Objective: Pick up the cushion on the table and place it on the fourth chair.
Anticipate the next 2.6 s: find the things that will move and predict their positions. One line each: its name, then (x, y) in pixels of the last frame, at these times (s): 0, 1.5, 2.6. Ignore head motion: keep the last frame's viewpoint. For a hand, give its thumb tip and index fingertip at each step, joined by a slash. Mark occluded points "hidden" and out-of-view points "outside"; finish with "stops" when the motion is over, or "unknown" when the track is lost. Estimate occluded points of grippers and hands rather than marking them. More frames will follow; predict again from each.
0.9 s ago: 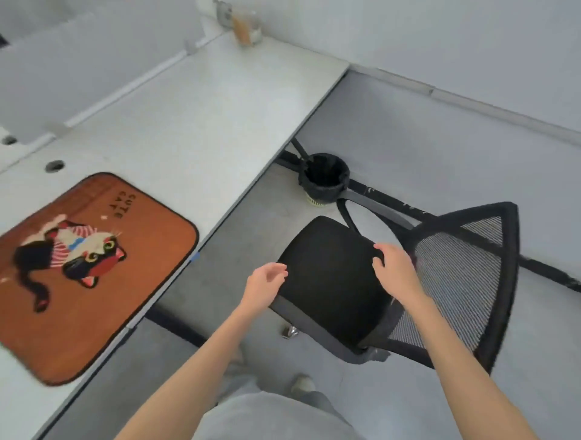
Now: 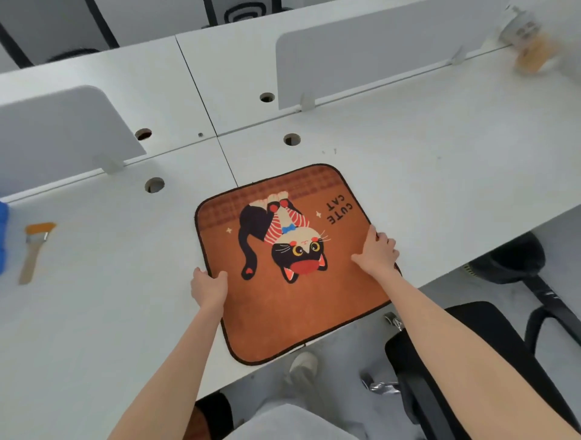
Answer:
orange cat-print cushion: (292, 259) (523, 381) (494, 377)
left hand: (221, 272)/(199, 268) (462, 392)/(452, 384) (429, 384)/(434, 380)
right hand: (353, 253)/(373, 226) (523, 410)/(519, 398) (455, 431)/(455, 425)

